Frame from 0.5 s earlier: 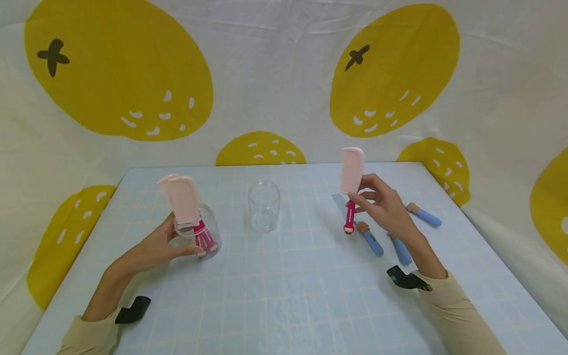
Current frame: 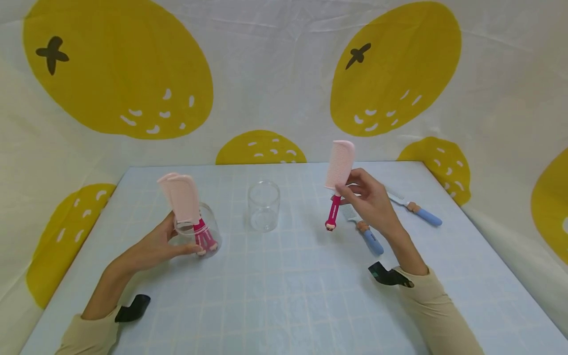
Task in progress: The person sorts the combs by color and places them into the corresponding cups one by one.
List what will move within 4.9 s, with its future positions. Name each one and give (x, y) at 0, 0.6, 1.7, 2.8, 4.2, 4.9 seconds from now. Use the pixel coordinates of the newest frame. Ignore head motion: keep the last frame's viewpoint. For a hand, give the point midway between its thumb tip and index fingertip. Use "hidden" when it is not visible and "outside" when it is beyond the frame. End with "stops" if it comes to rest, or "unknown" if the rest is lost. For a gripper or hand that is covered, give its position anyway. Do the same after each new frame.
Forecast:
pink comb with magenta handle: (337, 183) (312, 177) (256, 166) (202, 183) (188, 217) (189, 221)
right hand: (339, 183) (312, 175) (259, 161) (201, 181) (188, 216) (193, 225)

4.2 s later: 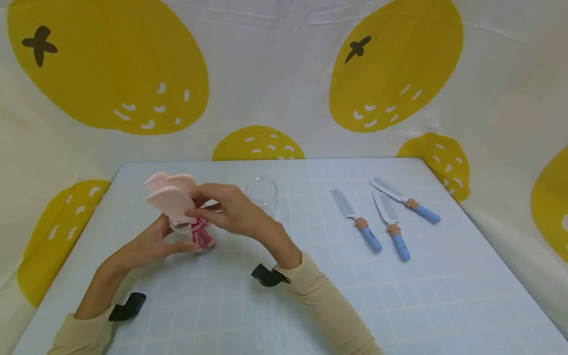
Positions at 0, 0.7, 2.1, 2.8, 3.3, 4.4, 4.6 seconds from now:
left hand: (190, 225) (190, 226) (187, 230) (179, 257) (207, 267) (251, 228) (252, 222)
right hand: (183, 215) (188, 223) (211, 216) (241, 216) (265, 218) (319, 207) (324, 203)

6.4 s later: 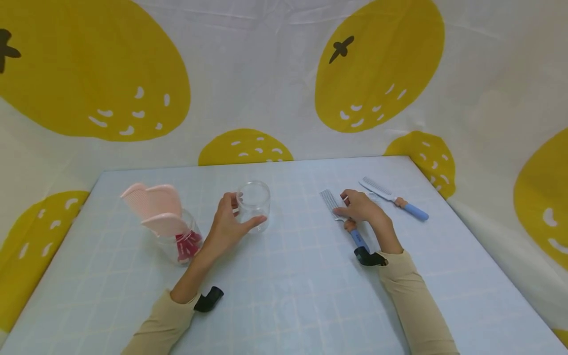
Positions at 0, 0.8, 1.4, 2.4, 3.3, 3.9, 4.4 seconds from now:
blue comb with bear handle: (344, 219) (336, 211) (324, 188) (313, 158) (302, 150) (278, 167) (268, 175)
right hand: (338, 206) (332, 196) (329, 171) (323, 145) (316, 141) (288, 158) (277, 166)

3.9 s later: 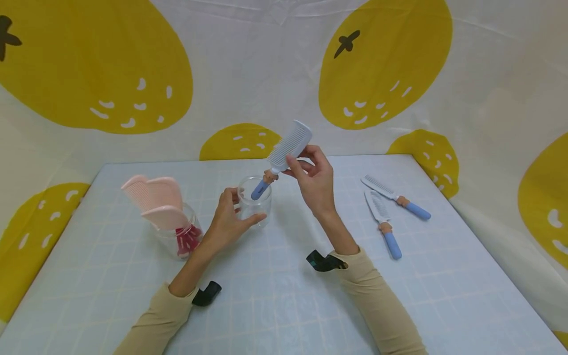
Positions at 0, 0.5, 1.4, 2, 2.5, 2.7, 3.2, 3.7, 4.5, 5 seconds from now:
blue comb with bear handle: (280, 163) (270, 170) (260, 183) stops
right hand: (290, 153) (279, 161) (265, 173) (267, 172) (279, 171) (286, 171) (301, 177) (319, 183) (352, 189) (364, 192)

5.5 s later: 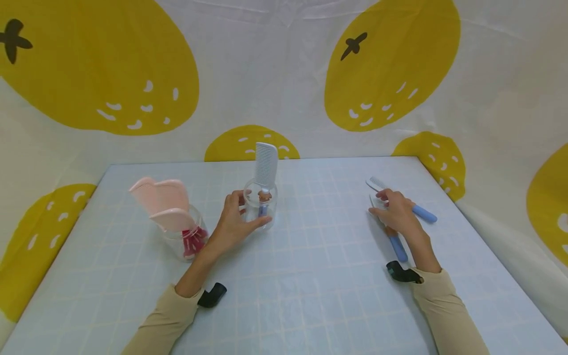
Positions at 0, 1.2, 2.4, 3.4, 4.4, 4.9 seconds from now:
blue comb with bear handle: (388, 226) (384, 223) (375, 206) (355, 181) (336, 164) (324, 154)
right hand: (376, 204) (378, 209) (376, 193) (361, 167) (345, 151) (334, 143)

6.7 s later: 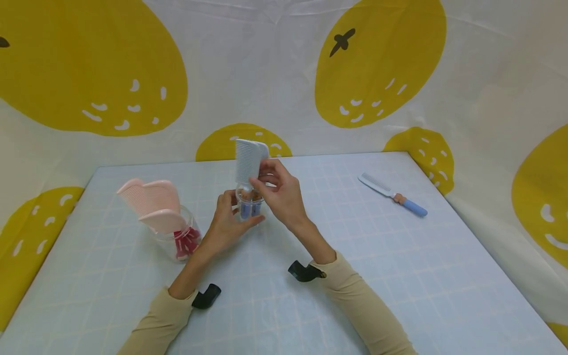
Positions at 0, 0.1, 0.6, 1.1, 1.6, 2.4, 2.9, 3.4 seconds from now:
right hand: (252, 175) (250, 176) (251, 178) (257, 178) (262, 183) (305, 180) (327, 175) (345, 170)

